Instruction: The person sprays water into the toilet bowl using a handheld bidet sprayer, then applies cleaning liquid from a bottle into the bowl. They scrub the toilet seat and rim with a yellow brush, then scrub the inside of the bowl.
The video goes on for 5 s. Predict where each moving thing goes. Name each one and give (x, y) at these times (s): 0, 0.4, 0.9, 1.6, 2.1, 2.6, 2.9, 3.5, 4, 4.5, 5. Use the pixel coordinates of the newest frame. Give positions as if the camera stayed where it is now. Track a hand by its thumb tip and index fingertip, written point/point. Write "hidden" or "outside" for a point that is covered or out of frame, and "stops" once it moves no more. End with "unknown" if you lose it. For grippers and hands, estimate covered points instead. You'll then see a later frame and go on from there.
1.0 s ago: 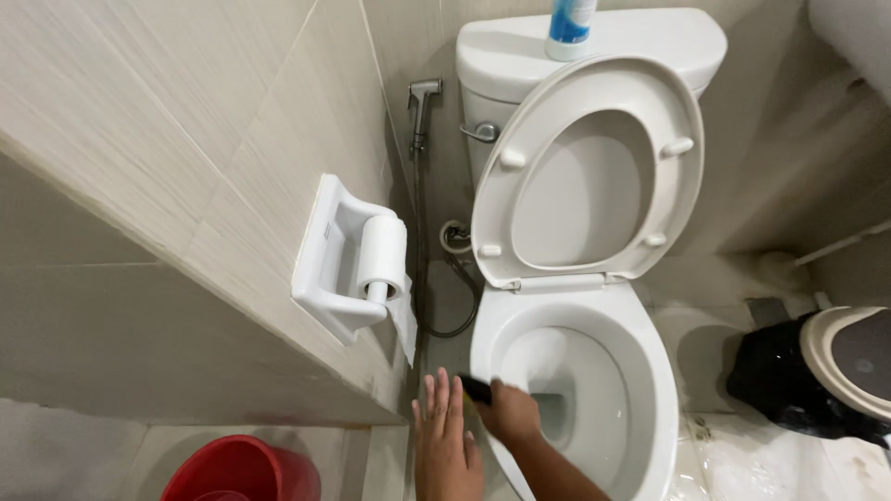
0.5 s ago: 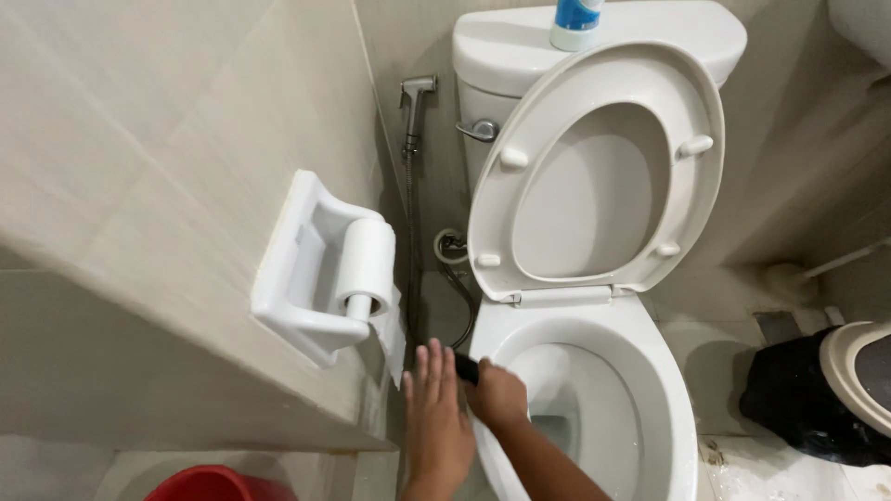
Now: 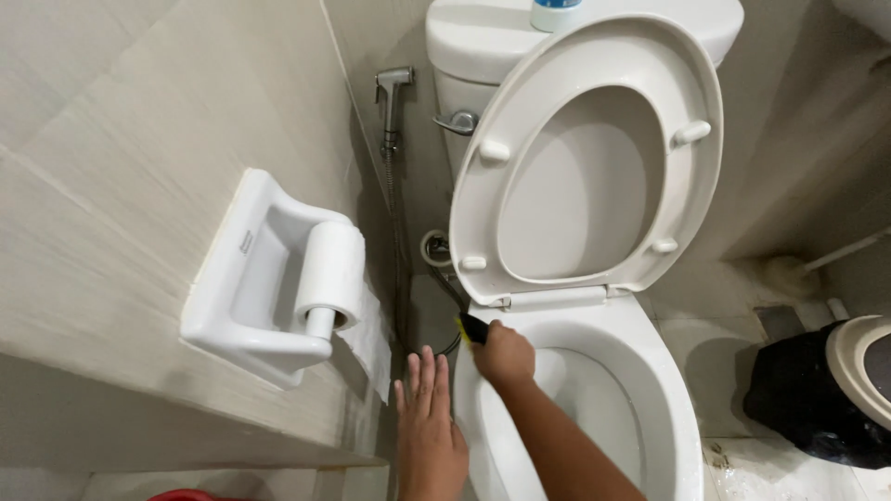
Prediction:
black scrub brush with yellow bristles: (479, 333) (517, 320) (546, 315) (678, 317) (690, 391) (711, 483) outside outside outside outside (503, 497)
left hand: (442, 419)/(436, 356) (459, 416)/(454, 353) (477, 407)/(473, 349) (519, 400)/(516, 340) (597, 406)/(599, 348) (617, 480)/(617, 404) outside/(612, 442) outside/(503, 473) outside/(483, 467) (460, 488)/(468, 416) (464, 478)/(462, 402)
right hand: (474, 342)/(492, 340) (529, 328)/(530, 315) (560, 331)/(552, 305) (674, 334)/(682, 316) (691, 409)/(700, 390) (703, 492)/(720, 481) outside outside outside outside outside/(515, 488)

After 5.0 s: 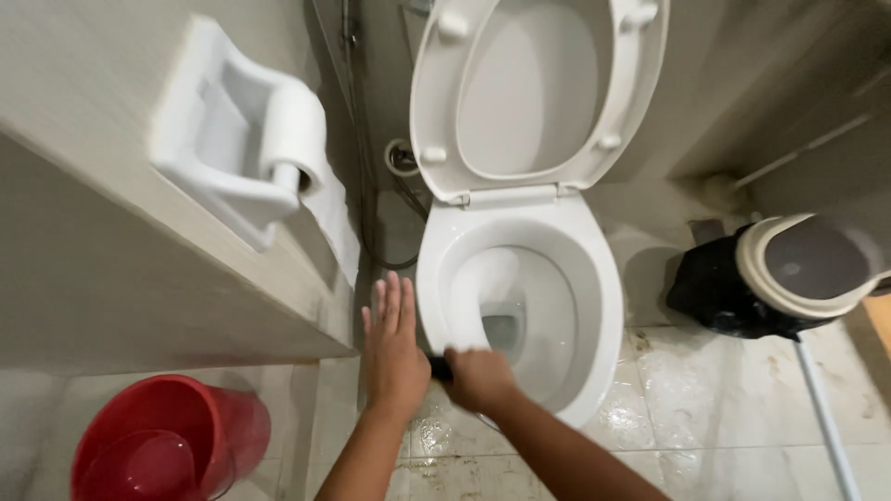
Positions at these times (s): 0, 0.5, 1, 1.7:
black scrub brush with yellow bristles: (444, 369) (555, 371) outside hidden
left hand: (405, 344)/(403, 278) (443, 387)/(443, 260) unknown
right hand: (443, 376)/(455, 362) (561, 402)/(572, 355) unknown

